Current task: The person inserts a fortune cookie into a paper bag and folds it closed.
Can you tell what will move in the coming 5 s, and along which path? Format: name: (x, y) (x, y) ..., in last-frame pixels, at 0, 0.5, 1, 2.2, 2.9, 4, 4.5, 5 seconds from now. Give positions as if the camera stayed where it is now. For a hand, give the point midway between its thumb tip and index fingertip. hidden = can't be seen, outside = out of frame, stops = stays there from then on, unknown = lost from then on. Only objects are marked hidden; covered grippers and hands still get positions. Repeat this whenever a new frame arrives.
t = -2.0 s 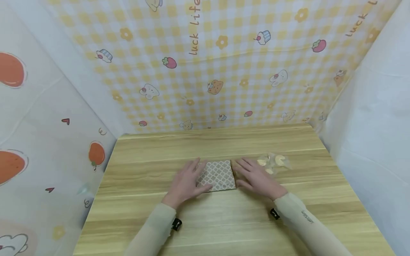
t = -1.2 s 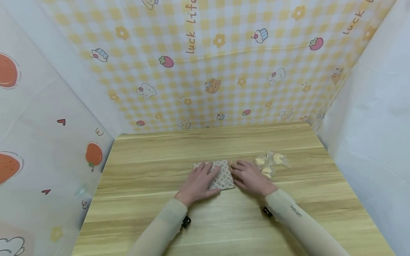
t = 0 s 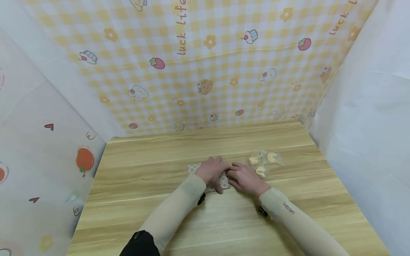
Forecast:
wrapped fortune cookie: (261, 171) (261, 171) (261, 171) (261, 171) (261, 171) (262, 172) (261, 177) (248, 176)
left hand: (225, 183) (224, 183) (224, 181) (220, 177) (214, 177) stops
right hand: (224, 180) (225, 179) (225, 179) (225, 180) (230, 176) (263, 174) (262, 179) (248, 177)

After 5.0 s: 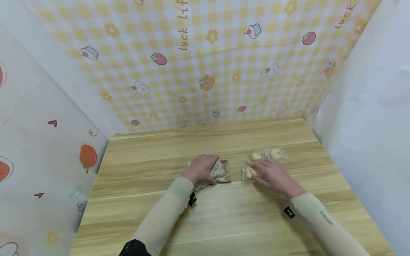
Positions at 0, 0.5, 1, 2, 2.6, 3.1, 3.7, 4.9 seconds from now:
wrapped fortune cookie: (250, 173) (235, 169) (227, 169) hidden hidden hidden hidden hidden
right hand: (250, 174) (235, 170) (226, 172) (219, 174) (217, 173) (215, 174) (214, 175) (214, 178)

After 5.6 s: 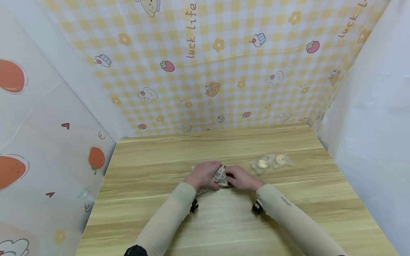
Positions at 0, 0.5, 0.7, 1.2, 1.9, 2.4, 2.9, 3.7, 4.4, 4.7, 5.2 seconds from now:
wrapped fortune cookie: (262, 164) (262, 164) (262, 164) (262, 164) (258, 165) (250, 165) (239, 172) (232, 171) (228, 173) hidden hidden
right hand: (220, 180) (243, 167) (256, 163) (265, 163) (260, 168) (251, 167) (240, 173) (234, 173) (228, 176) (226, 177) (223, 176)

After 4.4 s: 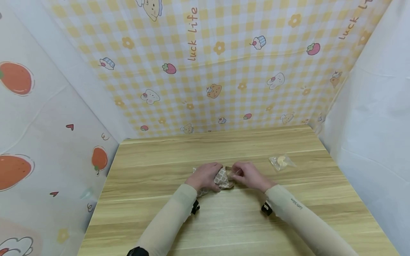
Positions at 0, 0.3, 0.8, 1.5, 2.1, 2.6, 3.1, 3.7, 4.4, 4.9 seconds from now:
right hand: (229, 177) (227, 178) (224, 177) (221, 177) (221, 179) (223, 175) (221, 179) (218, 179) (221, 180) (220, 182)

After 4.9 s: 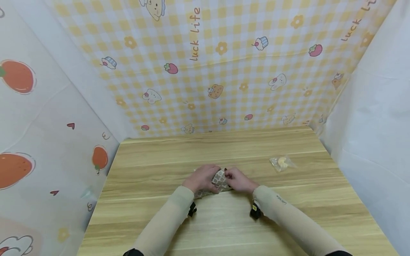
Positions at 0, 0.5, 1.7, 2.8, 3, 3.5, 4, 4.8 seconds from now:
wrapped fortune cookie: (283, 162) (283, 162) (283, 162) (283, 162) (283, 162) (282, 163) (282, 164) (267, 164)
right hand: (221, 183) (220, 180) (220, 182) (259, 162) (272, 159) (282, 162) (280, 164) (266, 164)

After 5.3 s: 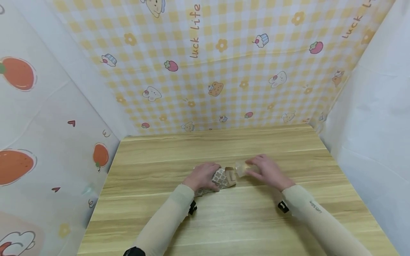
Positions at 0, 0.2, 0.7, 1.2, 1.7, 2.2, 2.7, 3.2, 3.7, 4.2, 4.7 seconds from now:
wrapped fortune cookie: (247, 168) (240, 171) (232, 172) (228, 173) hidden hidden hidden hidden hidden hidden hidden
right hand: (244, 168) (238, 172) (229, 174) (226, 177) (223, 180) (221, 181) (223, 180) (224, 183) (223, 183) stops

